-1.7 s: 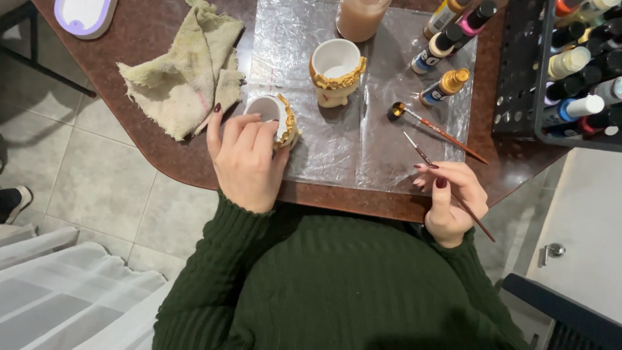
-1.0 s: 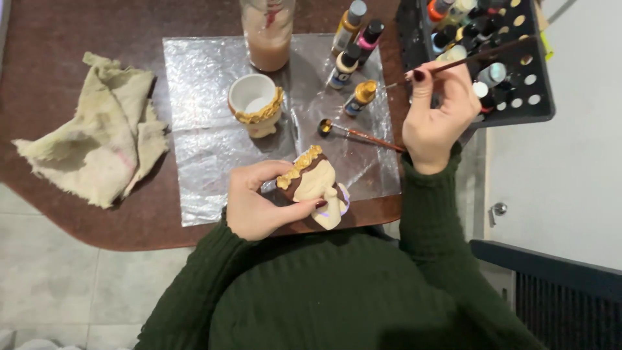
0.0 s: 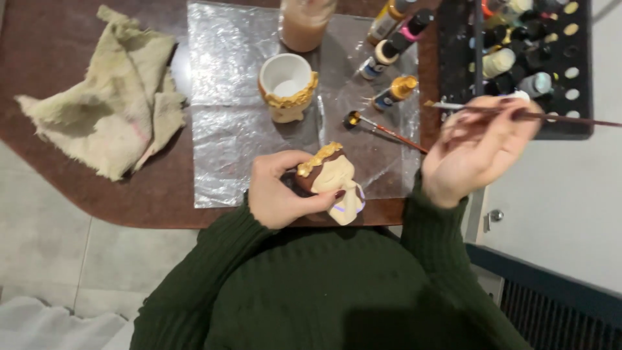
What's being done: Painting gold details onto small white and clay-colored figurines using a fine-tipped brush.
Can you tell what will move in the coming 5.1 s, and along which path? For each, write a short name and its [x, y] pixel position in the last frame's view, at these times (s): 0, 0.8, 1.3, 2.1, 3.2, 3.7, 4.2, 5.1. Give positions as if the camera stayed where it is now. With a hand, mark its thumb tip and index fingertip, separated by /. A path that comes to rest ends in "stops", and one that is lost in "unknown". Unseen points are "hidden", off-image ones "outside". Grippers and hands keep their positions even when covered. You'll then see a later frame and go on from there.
dark-haired head figurine with gold flower crown: [329, 179] [323, 188] [325, 191] [326, 189] [329, 207] [326, 208] stops
long dark-handled fine paintbrush: [525, 115] [416, 143] [419, 147] [427, 155] [425, 160] [412, 158] [408, 164] [406, 167]
left hand: [334, 192]/[323, 168] [332, 198]/[326, 180] [333, 198]/[325, 183] [333, 197]/[325, 182] [338, 217]/[328, 201] [334, 215]/[322, 204] [333, 216]/[320, 205] [331, 215]/[317, 206]
right hand: [513, 110]/[509, 107] [374, 150]/[384, 143] [364, 156]/[376, 146] [383, 158]/[395, 150] [363, 175]/[367, 172] [352, 177]/[354, 170] [344, 180]/[345, 174] [339, 183]/[343, 176]

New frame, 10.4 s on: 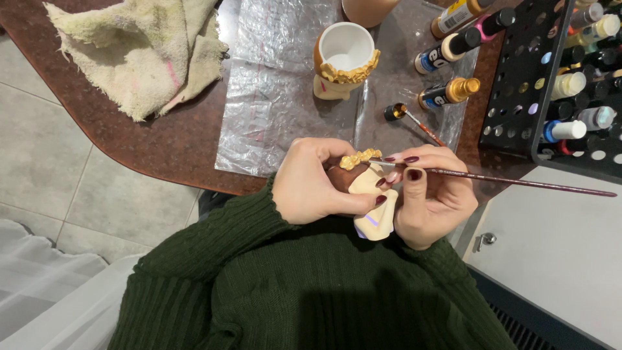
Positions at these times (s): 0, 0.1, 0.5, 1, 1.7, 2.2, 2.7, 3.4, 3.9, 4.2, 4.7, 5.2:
dark-haired head figurine with gold flower crown: [364, 190] [364, 190] [361, 201] [369, 185] [371, 172] [371, 171] [371, 171] [373, 171] [371, 170] [371, 170] [373, 168] [370, 163]
long dark-handled fine paintbrush: [490, 178] [487, 175] [492, 193] [464, 256] [432, 273] [434, 271] [434, 270] [436, 271] [433, 271] [433, 271] [465, 268] [425, 271]
left hand: [375, 200]/[358, 183] [373, 201]/[358, 184] [369, 212]/[362, 183] [376, 208]/[362, 177] [379, 208]/[353, 170] [380, 206]/[355, 169] [380, 205]/[355, 169] [381, 208]/[355, 171] [382, 205]/[356, 169] [383, 206]/[356, 170] [383, 199]/[355, 168] [383, 193]/[354, 162]
right hand: [411, 167]/[413, 160] [415, 166]/[416, 161] [420, 186]/[421, 176] [424, 234]/[439, 225] [379, 234]/[396, 226] [376, 231]/[394, 221] [379, 230]/[395, 223] [380, 233]/[398, 224] [374, 232]/[392, 222] [376, 233]/[393, 223] [401, 242]/[416, 228] [371, 227]/[389, 222]

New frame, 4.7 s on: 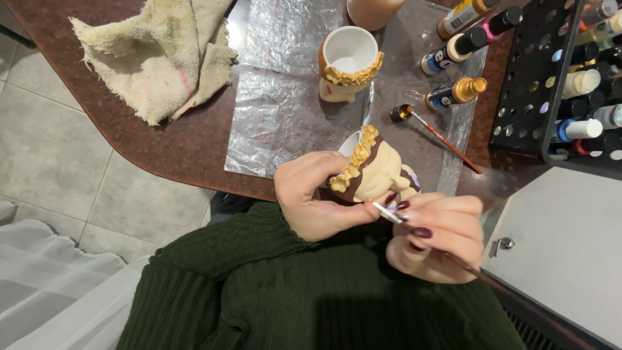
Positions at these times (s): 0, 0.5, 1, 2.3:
long dark-handled fine paintbrush: [466, 266] [426, 270] [426, 267] [431, 267]
right hand: [402, 240]/[417, 227] [373, 226]/[390, 222] [373, 225]/[391, 219] [375, 226]/[394, 217]

